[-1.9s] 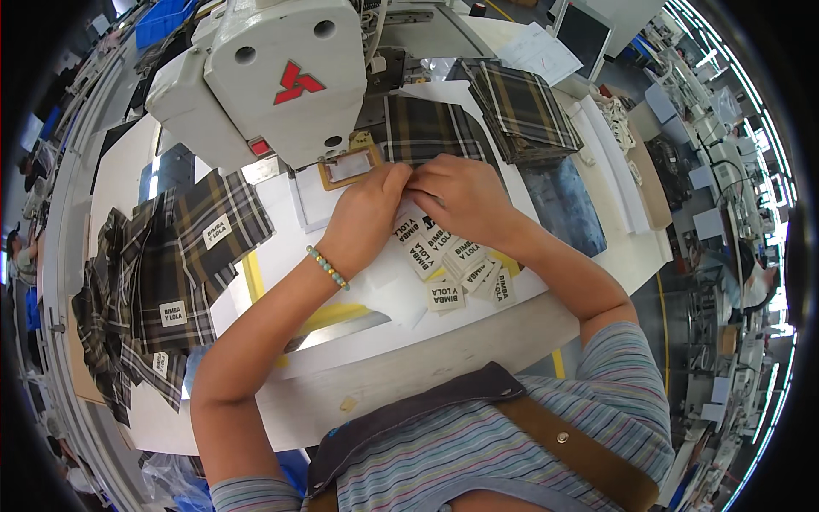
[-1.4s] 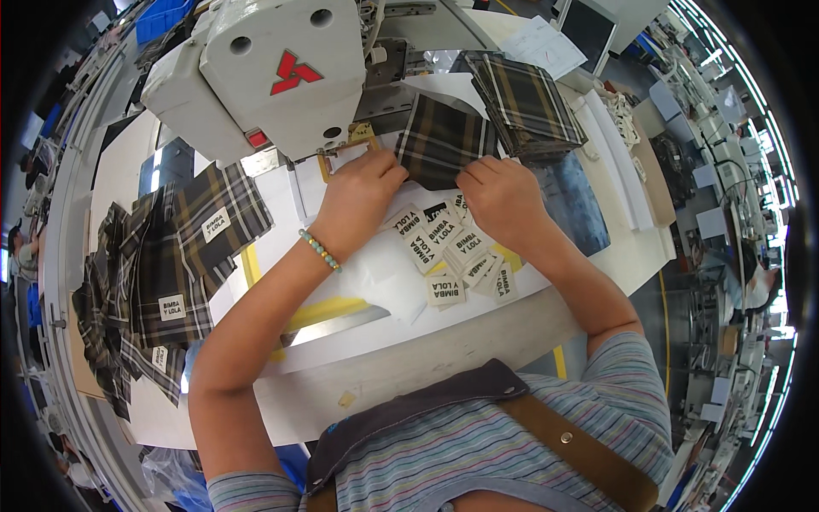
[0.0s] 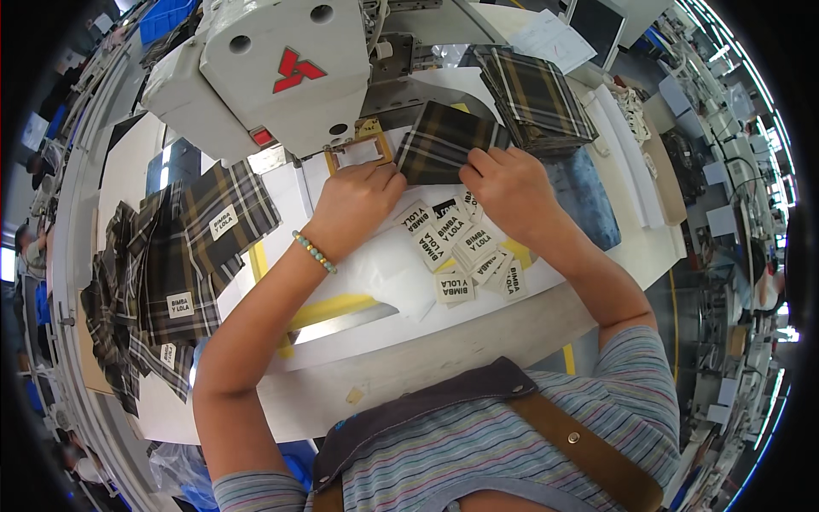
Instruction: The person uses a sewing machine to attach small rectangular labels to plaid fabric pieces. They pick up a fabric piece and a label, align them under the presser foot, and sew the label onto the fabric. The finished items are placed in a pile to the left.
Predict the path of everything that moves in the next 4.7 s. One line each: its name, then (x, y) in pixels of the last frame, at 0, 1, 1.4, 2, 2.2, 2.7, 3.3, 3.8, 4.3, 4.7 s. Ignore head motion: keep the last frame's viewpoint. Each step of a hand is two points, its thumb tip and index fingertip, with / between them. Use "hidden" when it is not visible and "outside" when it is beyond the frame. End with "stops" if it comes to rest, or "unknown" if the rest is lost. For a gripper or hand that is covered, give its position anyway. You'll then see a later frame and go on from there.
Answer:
plaid fabric piece: (448, 145) (359, 166) (356, 168) (359, 169) (365, 175) (357, 176) stops
BIMBA Y LOLA label: hidden hidden hidden hidden hidden (469, 204) (435, 224) (426, 190) (397, 193) (363, 155)
left hand: (383, 196)/(392, 181) (314, 242)/(323, 215) (304, 236)/(310, 220) (311, 241)/(318, 214) (309, 240)/(317, 213) (311, 239)/(316, 216) (409, 249)/(406, 195) (415, 211)/(409, 190) (371, 206)/(371, 191) (335, 198)/(335, 183)
right hand: (477, 186)/(474, 181) (432, 202)/(420, 172) (429, 205)/(414, 171) (434, 203)/(419, 171) (436, 199)/(421, 171) (452, 225)/(462, 214) (433, 218)/(427, 210) (428, 182)/(421, 175) (410, 186)/(409, 180) (372, 147)/(375, 145)

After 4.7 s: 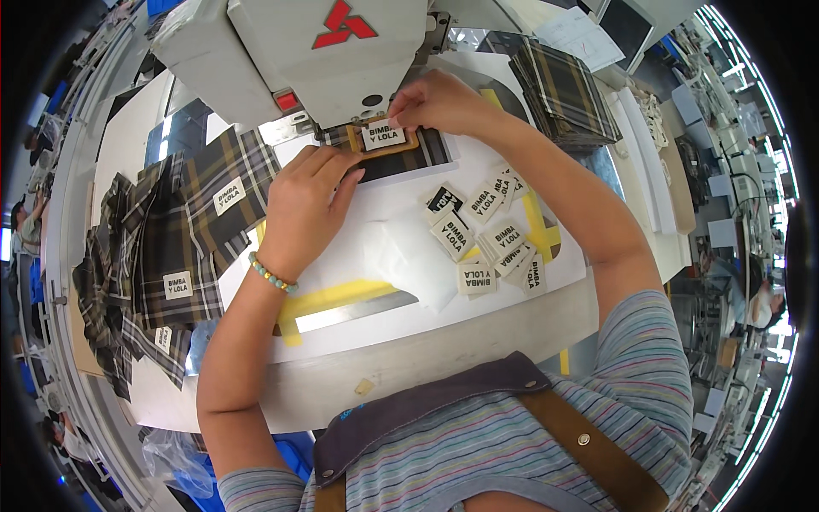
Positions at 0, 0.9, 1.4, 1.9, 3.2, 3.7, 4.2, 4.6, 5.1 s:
left hand: (353, 177)/(355, 161) (367, 191)/(379, 155) (357, 182)/(362, 153) (365, 187)/(371, 149) (334, 193)/(335, 156) (333, 197)/(331, 158) (321, 191)/(320, 149) (286, 209)/(297, 179) (355, 191)/(373, 153)
right hand: (394, 126)/(395, 124) (410, 135)/(397, 129) (403, 155)/(375, 146) (415, 141)/(384, 133) (408, 147)/(373, 147) (405, 148)/(371, 149) (406, 133)/(373, 131) (467, 102)/(447, 95) (480, 95)/(463, 87)

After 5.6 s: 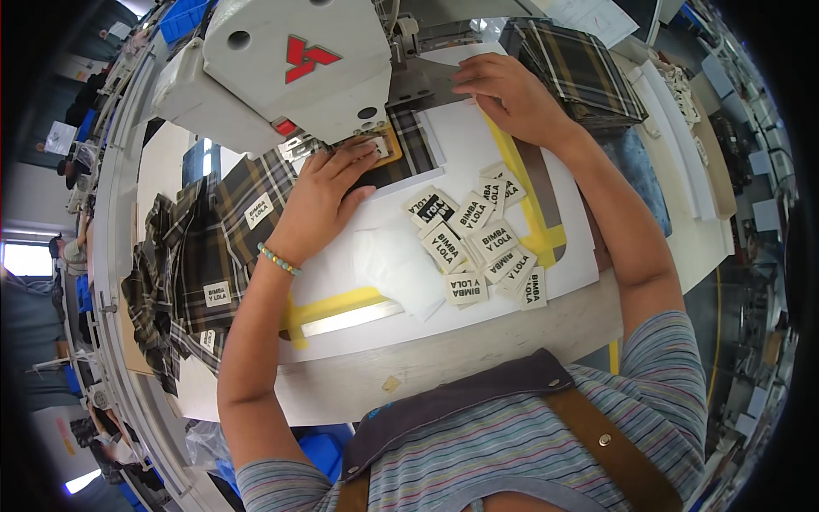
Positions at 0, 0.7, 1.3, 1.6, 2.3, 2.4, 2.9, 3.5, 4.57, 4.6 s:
plaid fabric piece: (381, 156) (381, 156) (381, 156) (381, 156) (389, 154) (384, 153) (370, 175) (273, 210) stops
BIMBA Y LOLA label: (375, 148) (375, 148) (375, 148) (375, 148) (385, 154) (381, 152) (378, 172) (270, 216) stops
left hand: (365, 191)/(374, 156) (361, 189)/(374, 156) (355, 180)/(365, 147) (315, 192)/(317, 168) (351, 182)/(339, 167) (346, 175)/(336, 168) (341, 194)/(334, 188) (252, 233)/(238, 212) (409, 258)/(422, 239) (412, 255)/(425, 237)
right hand: (479, 96)/(461, 90) (481, 95)/(462, 90) (490, 104)/(469, 98) (460, 119)/(441, 101) (454, 175)/(450, 147) (447, 177)/(446, 153) (437, 185)/(433, 175) (449, 170)/(443, 159) (525, 250)/(524, 221) (526, 249)/(524, 219)

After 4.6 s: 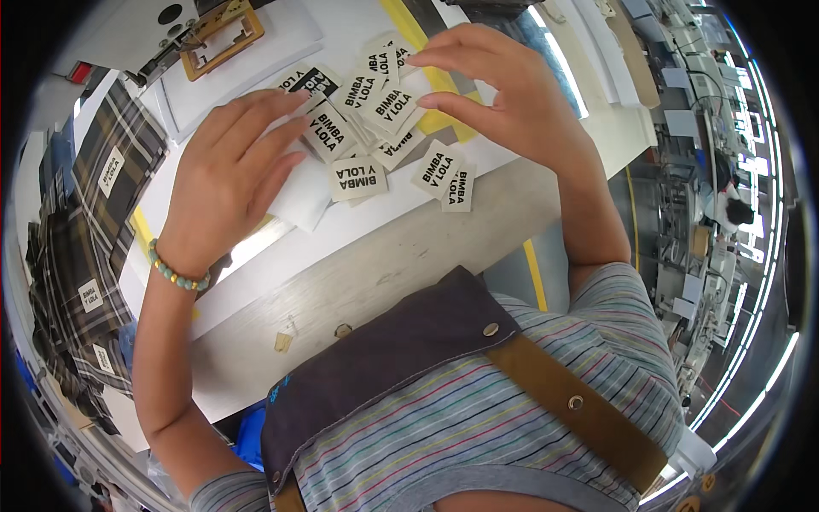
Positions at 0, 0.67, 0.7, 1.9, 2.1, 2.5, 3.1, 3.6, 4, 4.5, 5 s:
small bunch of BIMBA Y LOLA labels: (447, 177) (461, 110) (459, 99) (367, 65) (371, 66) (371, 66) hidden hidden hidden hidden hidden
thin white backing sheet: hidden hidden hidden (325, 208) (325, 208) (329, 215) (236, 98) (263, 91) (268, 106) (249, 106) (276, 70)
thin white backing sheet: hidden hidden hidden hidden hidden (326, 219) (215, 101) (236, 94) (234, 99) (232, 112) (220, 107)
left hand: (284, 155)/(296, 123) (287, 145)/(294, 122) (285, 145)/(294, 121) (324, 201)/(324, 99) (310, 188)/(313, 95) (291, 168)/(315, 98) (248, 112)/(253, 104) (236, 116)/(243, 95) (220, 109)/(223, 75) (244, 125)/(237, 137) (247, 111)/(234, 89)
right hand: (434, 113)/(427, 76) (474, 134)/(465, 108) (468, 124)/(461, 96) (402, 112)/(389, 77) (370, 184)/(352, 134) (373, 221)/(351, 212) (285, 94)/(265, 83) (243, 67)/(233, 85) (258, 100)/(243, 84) (259, 118)/(249, 96) (275, 59)/(268, 57)

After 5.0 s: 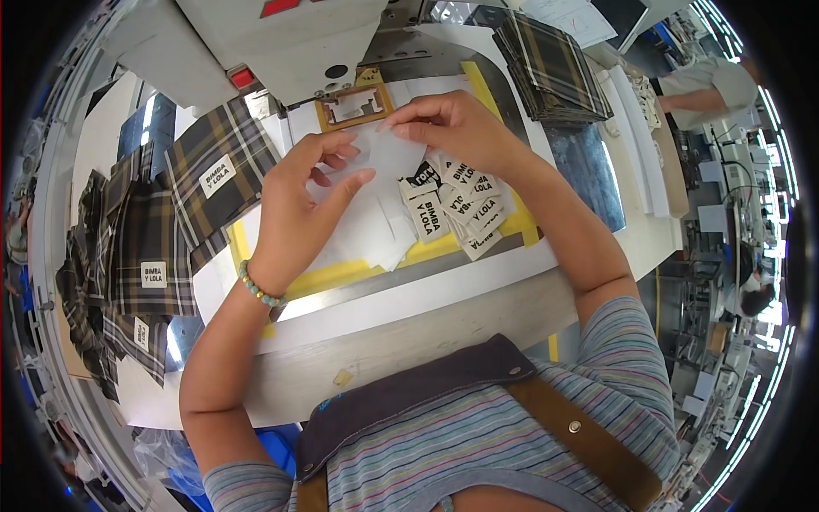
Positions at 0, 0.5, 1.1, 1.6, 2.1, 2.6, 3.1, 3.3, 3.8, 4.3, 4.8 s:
thin white backing sheet: (394, 148) (395, 148) (403, 140) (389, 115) (369, 118) (359, 112) (356, 113) (355, 110) stops
thin white backing sheet: (358, 173) (363, 186) (348, 183) (370, 220) stops
plaid fabric piece: (558, 68) (558, 68) (558, 68) (558, 68) (558, 68) (558, 68) (558, 68) (558, 68) (549, 56) (539, 57) (471, 86)
left hand: (367, 178)/(358, 153) (364, 168)/(355, 165) (363, 175)/(356, 155) (379, 199)/(364, 146) (373, 196)/(350, 141) (382, 192)/(358, 126) (384, 186)/(359, 123) (372, 186)/(354, 129) (414, 252)/(433, 192) (401, 234)/(420, 199) (412, 136)/(423, 119)
right hand: (394, 137)/(385, 130) (406, 151)/(403, 151) (416, 127)/(419, 127) (410, 107)/(404, 94) (388, 176)/(377, 126) (385, 173)/(378, 125) (390, 167)/(380, 123) (453, 122)/(453, 98) (541, 88)/(543, 81) (536, 60)/(538, 52) (447, 152)/(444, 141)

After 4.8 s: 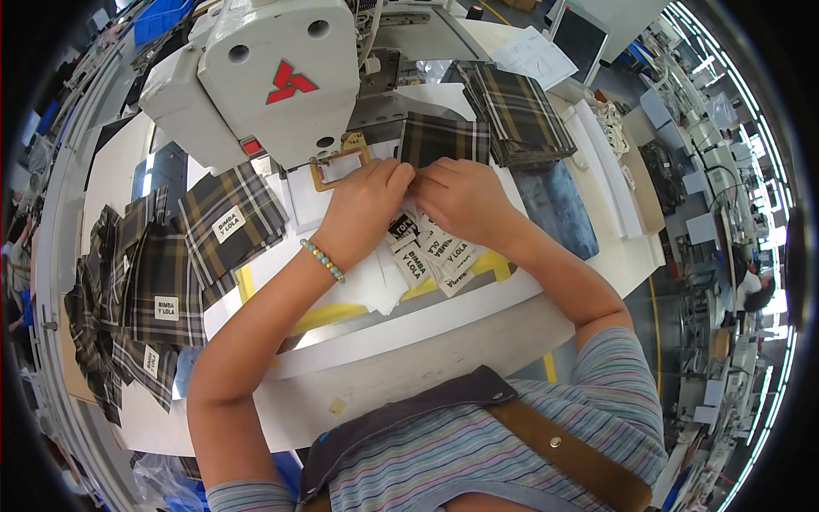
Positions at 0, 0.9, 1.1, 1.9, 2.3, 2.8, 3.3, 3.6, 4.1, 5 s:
plaid fabric piece: (444, 143) (346, 171) (354, 172) (345, 176) stops
BIMBA Y LOLA label: hidden hidden hidden hidden hidden hidden hidden hidden (435, 212) (409, 219)
left hand: (396, 191)/(404, 176) (304, 228)/(312, 212) (297, 241)/(308, 214) (301, 251)/(305, 225) (305, 251)/(307, 222) (302, 254)/(308, 225) (298, 256)/(306, 226) (296, 255)/(303, 228) (291, 246)/(298, 226) (393, 264)/(393, 233)
right hand: (426, 203)/(423, 194) (413, 190)/(404, 182) (426, 195)/(415, 176) (417, 216)/(401, 186) (420, 215)/(400, 182) (418, 220)/(406, 191) (419, 212)/(402, 183) (419, 216)/(403, 188) (450, 211)/(440, 189) (427, 208)/(414, 203)

